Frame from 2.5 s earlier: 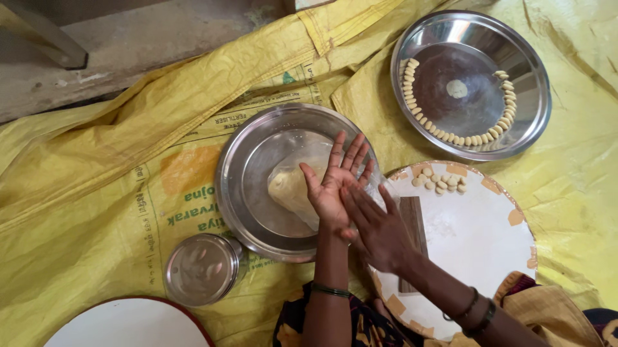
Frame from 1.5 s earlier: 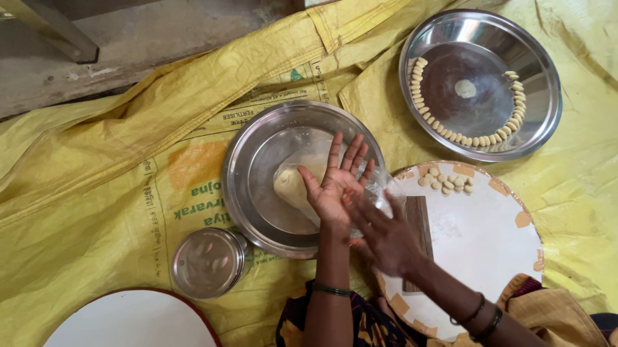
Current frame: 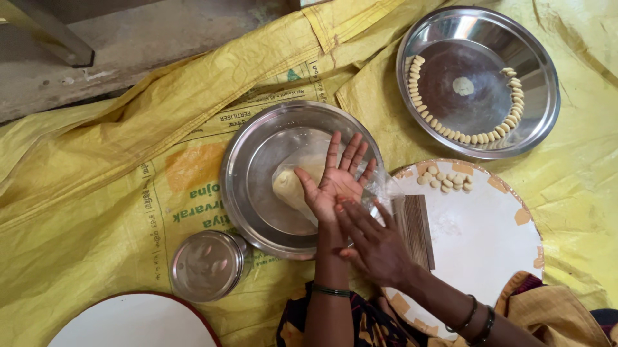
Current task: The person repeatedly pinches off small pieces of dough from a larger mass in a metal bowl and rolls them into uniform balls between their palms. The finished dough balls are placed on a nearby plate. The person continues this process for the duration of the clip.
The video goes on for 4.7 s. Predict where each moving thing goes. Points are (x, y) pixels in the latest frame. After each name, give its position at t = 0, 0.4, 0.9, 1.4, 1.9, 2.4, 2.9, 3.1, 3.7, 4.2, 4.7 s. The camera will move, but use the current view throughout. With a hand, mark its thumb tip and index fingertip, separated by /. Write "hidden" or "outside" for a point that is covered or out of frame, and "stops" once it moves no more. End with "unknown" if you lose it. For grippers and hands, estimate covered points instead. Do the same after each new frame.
small dough ball: hidden hidden (348, 193) (347, 193) (345, 193) (344, 194) (395, 192) (412, 192) (457, 190) (484, 190) (479, 188)
dough mass in clear plastic bag: (294, 185) (294, 185) (294, 185) (294, 185) (294, 185) (294, 185) (294, 185) (294, 185) (294, 185) (294, 185) (306, 182)
left hand: (295, 170)/(342, 132) (294, 172)/(343, 133) (294, 171)/(341, 134) (300, 169)/(351, 133) (292, 169)/(345, 130) (292, 168)/(344, 131) (303, 167)/(356, 131) (315, 162)/(362, 133) (401, 168)/(421, 161) (399, 168)/(402, 159) (330, 193)/(338, 183)
right hand: (337, 244)/(339, 199) (343, 244)/(345, 199) (353, 227)/(353, 186) (344, 226)/(348, 184) (339, 235)/(340, 191) (363, 216)/(349, 184) (356, 203)/(350, 182) (360, 204)/(361, 190) (459, 188)/(460, 185) (490, 192)/(492, 184) (357, 200)/(351, 194)

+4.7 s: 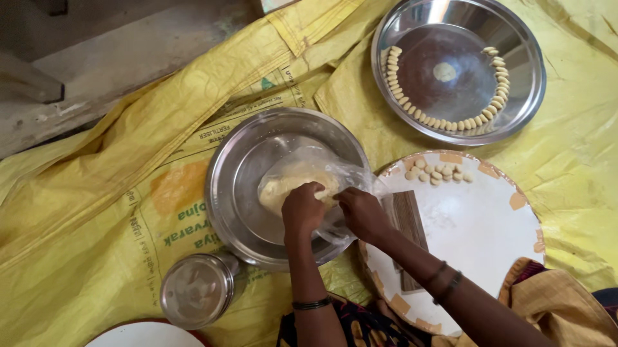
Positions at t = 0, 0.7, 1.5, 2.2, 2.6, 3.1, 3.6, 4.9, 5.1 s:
dough mass in clear plastic bag: (297, 186) (300, 187) (295, 188) (296, 186) (289, 184) (255, 200) stops
left hand: (314, 199)/(322, 187) (312, 209)/(316, 182) (320, 212)/(329, 193) (331, 218)/(334, 187) (329, 188)/(328, 181) (273, 169)/(315, 142) (273, 173)/(312, 138) (336, 175)/(341, 182) (339, 183)/(346, 187)
right hand: (341, 204)/(335, 198) (338, 191)/(330, 184) (335, 199)/(327, 188) (344, 179)/(341, 178) (352, 185)/(343, 179) (320, 205)/(306, 191) (325, 236)/(317, 199) (347, 190)/(344, 178) (345, 192)/(347, 180)

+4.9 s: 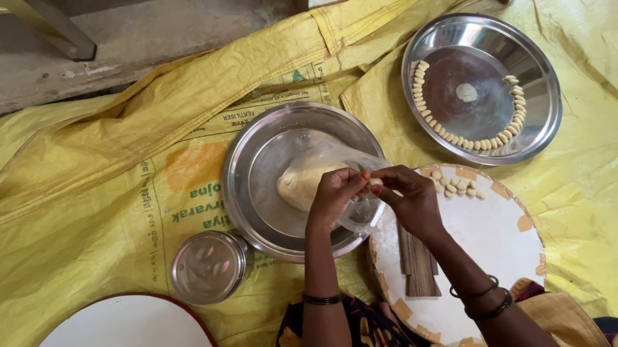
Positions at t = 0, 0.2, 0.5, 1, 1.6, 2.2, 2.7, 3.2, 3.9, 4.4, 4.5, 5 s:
small dough ball: (375, 181) (376, 186) (372, 187) (374, 193) (397, 175) (384, 188) hidden hidden hidden hidden hidden (380, 178)
dough mass in clear plastic bag: (309, 182) (309, 182) (309, 182) (309, 182) (309, 182) (317, 177) (324, 177) stops
left hand: (364, 176)/(366, 183) (366, 183)/(371, 189) (366, 184)/(372, 188) (367, 192)/(370, 196) (360, 184)/(361, 187) (337, 189)/(336, 188) (317, 160)/(353, 143) (306, 169)/(346, 139) (304, 171)/(347, 140) (307, 170)/(348, 140) (317, 165)/(355, 142) (370, 175)/(373, 182)
right hand: (377, 190)/(374, 178) (374, 192)/(376, 181) (368, 196)/(366, 178) (369, 198)/(367, 187) (394, 177)/(388, 175) (391, 188)/(381, 183) (348, 209)/(344, 186) (347, 230)/(342, 196) (339, 246)/(338, 204) (353, 234)/(347, 206) (364, 214)/(353, 200) (385, 183)/(381, 174)

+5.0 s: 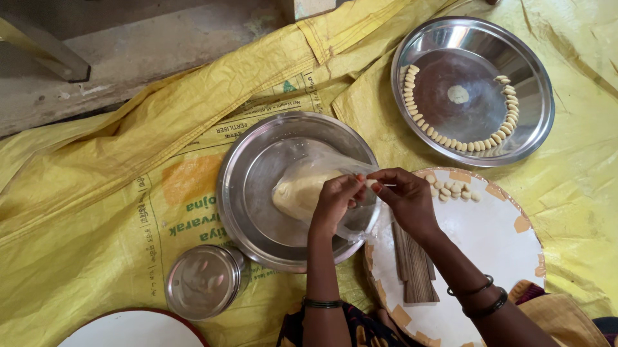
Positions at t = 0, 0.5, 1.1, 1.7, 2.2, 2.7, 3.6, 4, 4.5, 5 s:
small dough ball: (371, 183) (370, 192) (385, 178) (380, 188) hidden hidden hidden hidden hidden hidden
left hand: (361, 180)/(365, 187) (363, 188)/(367, 195) (354, 182)/(359, 186) (367, 192)/(370, 195) (341, 186)/(341, 187) (305, 173)/(344, 148) (286, 182)/(330, 146) (285, 183)/(328, 147) (283, 185)/(324, 148) (291, 184)/(331, 147)
right hand: (376, 187)/(372, 179) (367, 196)/(366, 185) (383, 180)/(378, 180) (376, 192)/(377, 188) (379, 190)/(375, 187) (337, 220)/(339, 193) (326, 246)/(322, 205) (325, 245)/(323, 205) (332, 252)/(328, 208) (335, 235)/(336, 190)

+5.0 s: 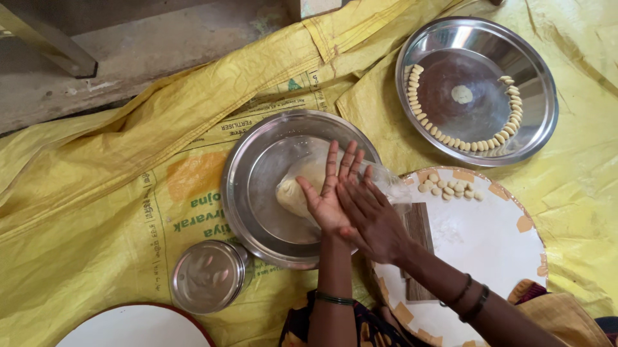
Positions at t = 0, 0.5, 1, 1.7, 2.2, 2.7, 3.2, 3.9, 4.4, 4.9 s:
small dough ball: hidden hidden hidden hidden hidden hidden (343, 203) (413, 190) (466, 200) (457, 204)
left hand: (296, 180)/(337, 144) (297, 179)/(340, 143) (290, 177)/(334, 139) (293, 176)/(339, 138) (300, 175)/(350, 141) (300, 177)/(347, 142) (299, 175)/(345, 139) (355, 165)/(383, 146) (370, 168)/(394, 151) (372, 170)/(395, 152)
right hand: (340, 231)/(341, 187) (339, 226)/(343, 183) (333, 239)/(333, 195) (343, 228)/(347, 186) (331, 238)/(335, 194) (330, 238)/(337, 194) (357, 220)/(347, 196) (413, 194)/(414, 187) (467, 209)/(470, 199) (414, 223)/(418, 212)

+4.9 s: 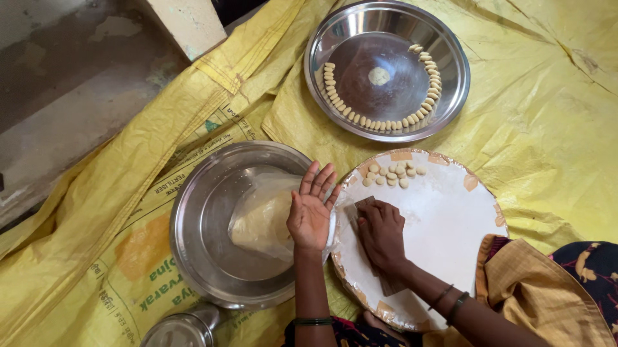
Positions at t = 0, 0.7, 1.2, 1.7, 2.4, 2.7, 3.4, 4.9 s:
dough mass in clear plastic bag: (263, 217) (263, 217) (263, 217) (258, 211) (253, 199) (263, 192) (287, 203) (354, 218)
wide steel dough bowl: (252, 224) (252, 224) (252, 224) (252, 224) (243, 221) (276, 231) (325, 258) (410, 276)
grooved wooden slab: (379, 246) (381, 243) (378, 241) (373, 258) (385, 263) (406, 261) (430, 290) (479, 214)
left hand: (292, 193)/(315, 164) outside outside (294, 243)/(254, 235) (271, 277)/(263, 281) (296, 292)/(289, 295) (360, 328)/(351, 329) outside
right hand: (362, 222)/(363, 209) (356, 217)/(360, 207) (357, 214)/(361, 206) (349, 232)/(351, 221) (362, 248)/(365, 225) (381, 243)/(386, 222) (407, 274)/(403, 241) (437, 268)/(426, 249)

